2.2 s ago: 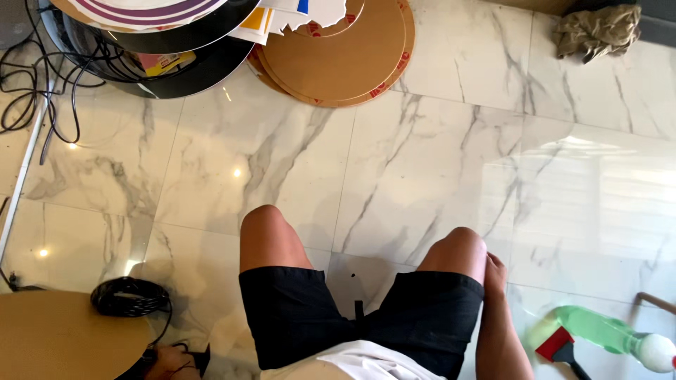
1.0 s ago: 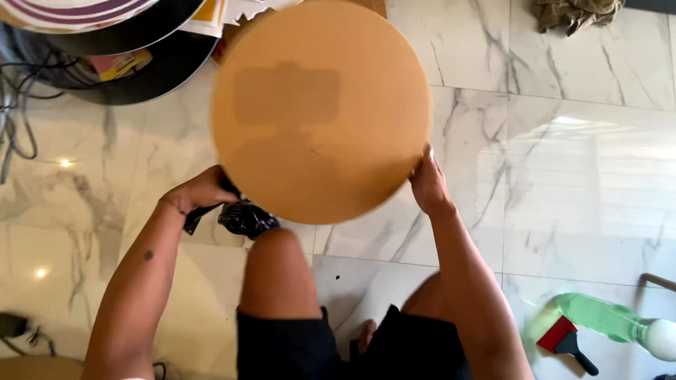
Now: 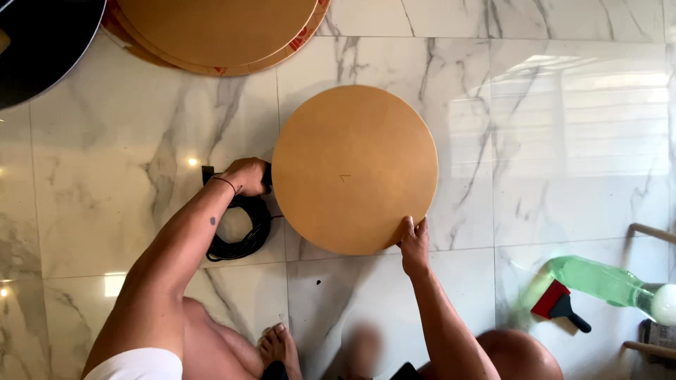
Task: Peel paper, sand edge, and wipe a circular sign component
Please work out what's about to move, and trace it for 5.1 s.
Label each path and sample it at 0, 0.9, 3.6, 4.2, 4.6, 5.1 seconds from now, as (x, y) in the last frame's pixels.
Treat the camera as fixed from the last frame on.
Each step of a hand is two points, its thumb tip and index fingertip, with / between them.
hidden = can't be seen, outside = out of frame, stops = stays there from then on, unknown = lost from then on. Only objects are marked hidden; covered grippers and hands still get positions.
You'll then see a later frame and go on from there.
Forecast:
thin metal cutter blade: hidden hidden (534, 305) (485, 209) (439, 191) (442, 189)
right hand: (410, 216)/(414, 208) (494, 215)/(508, 193) (531, 311)/(534, 311) (483, 224)/(487, 221) (434, 199)/(434, 202) (439, 198)/(437, 200)

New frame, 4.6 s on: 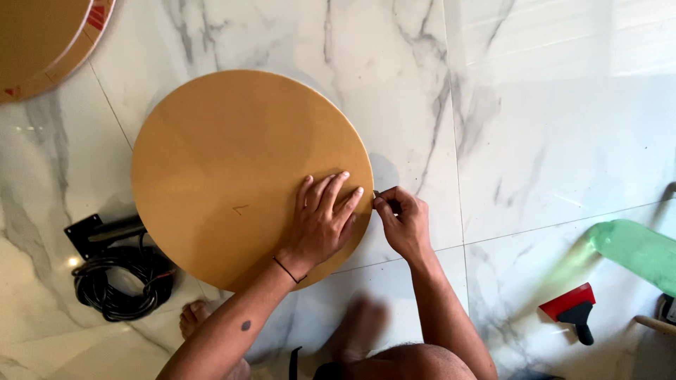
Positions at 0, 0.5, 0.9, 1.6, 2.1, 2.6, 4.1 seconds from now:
thin metal cutter blade: (378, 195) (378, 197) (376, 197) (376, 195) (374, 198) (376, 197) (416, 186)
left hand: (352, 213)/(361, 189) (354, 210)/(367, 189) (353, 209)/(366, 189) (352, 209)/(368, 191) (352, 210)/(368, 191) (352, 209)/(370, 191) (330, 227)/(336, 208)
right hand: (378, 199)/(378, 204) (381, 201)/(378, 204) (380, 201)/(377, 206) (376, 199)/(376, 207) (375, 201)/(376, 210) (376, 200)/(377, 209) (371, 189)/(376, 189)

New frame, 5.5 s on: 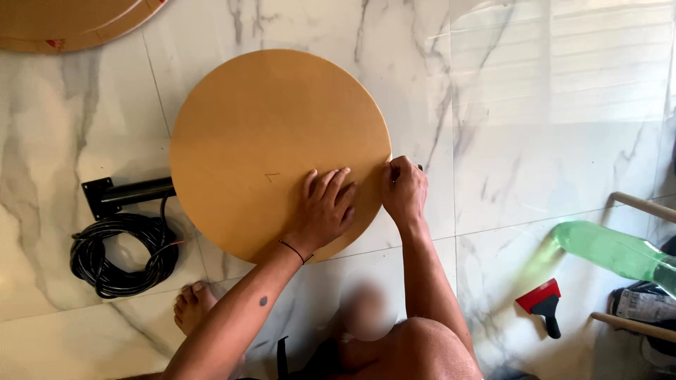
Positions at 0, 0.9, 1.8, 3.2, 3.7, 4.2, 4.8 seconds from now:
left hand: (350, 207)/(357, 185) (347, 195)/(342, 168) (327, 187)/(324, 169) (317, 189)/(318, 171) (305, 178)/(306, 165) (302, 177)/(301, 159) (313, 172)/(318, 169)
right hand: (387, 166)/(391, 175) (346, 174)/(350, 174) (363, 142)/(376, 117) (421, 212)/(422, 220) (423, 191)/(419, 186) (320, 153)/(323, 152) (342, 158)/(340, 153)

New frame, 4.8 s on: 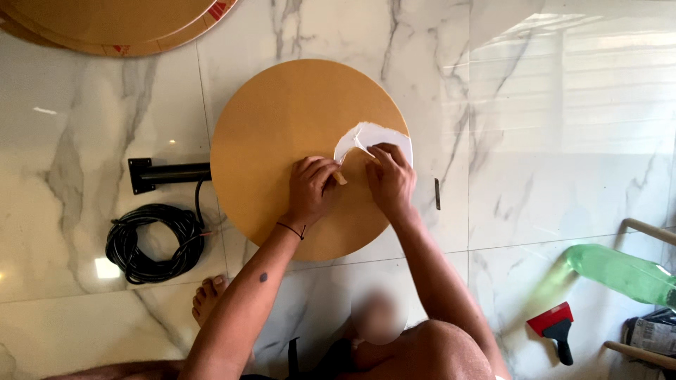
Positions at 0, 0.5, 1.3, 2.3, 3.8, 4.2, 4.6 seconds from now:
left hand: (337, 174)/(342, 172) (333, 175)/(341, 171) (337, 174)/(341, 169) (353, 178)/(350, 182) (323, 172)/(332, 156) (288, 205)/(287, 189) (293, 214)/(288, 184)
right hand: (365, 162)/(364, 157) (367, 151)/(369, 155) (365, 155)/(369, 157) (386, 179)/(391, 181) (396, 137)/(400, 136) (359, 172)/(370, 155) (360, 177)/(367, 181)

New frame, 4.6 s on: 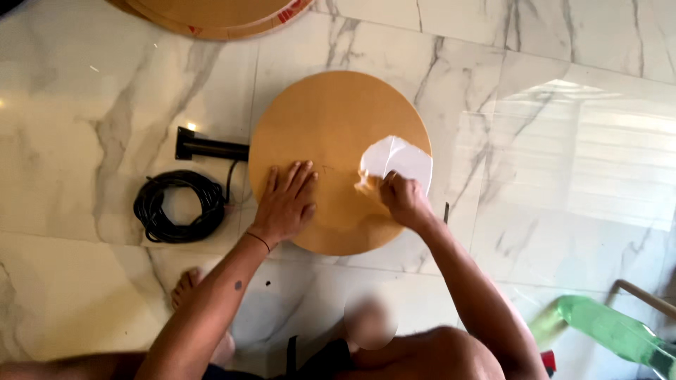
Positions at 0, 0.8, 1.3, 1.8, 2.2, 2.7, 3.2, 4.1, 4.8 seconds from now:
brown protective paper sheet: (333, 163) (323, 148) (321, 149) (328, 151) (329, 153) (331, 147) (334, 139) (339, 133) (342, 132)
left hand: (314, 205)/(316, 177) (316, 208)/(319, 178) (307, 214)/(316, 186) (291, 200)/(299, 183) (276, 209)/(270, 175) (269, 200)/(272, 176) (265, 202)/(273, 178) (265, 182)/(263, 183) (289, 206)/(284, 209)
right hand: (380, 185)/(387, 191) (348, 160)/(348, 174) (434, 85)/(431, 87) (310, 262)/(310, 236) (311, 234)/(319, 227) (310, 202)/(322, 203) (310, 166)/(323, 171) (323, 141)/(336, 116) (281, 175)/(285, 178)

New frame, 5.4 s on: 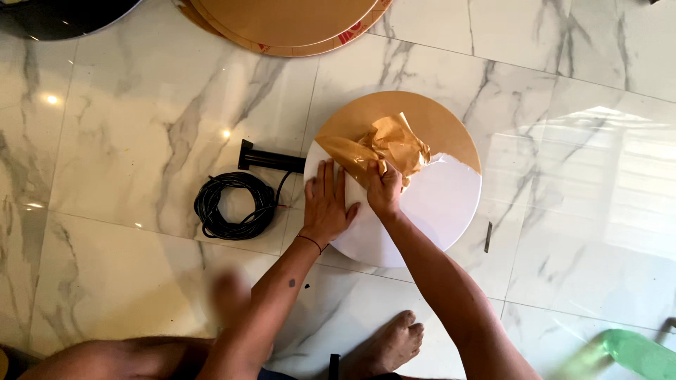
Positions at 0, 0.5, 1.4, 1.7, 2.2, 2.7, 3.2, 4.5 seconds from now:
brown protective paper sheet: (393, 137) (402, 131) (497, 88) (570, 63) outside hidden hidden hidden
left hand: (360, 200)/(344, 169) (364, 204)/(351, 169) (363, 203)/(351, 166) (364, 201)/(351, 164) (365, 204)/(352, 168) (364, 206)/(352, 170) (381, 219)/(369, 182) (384, 216)/(370, 180)
right hand: (374, 160)/(371, 175) (409, 140)/(406, 157) (571, 82)/(556, 95) (653, 82)/(638, 84) (666, 345)/(662, 334) outside (412, 206)/(410, 194) (412, 195)/(418, 177)

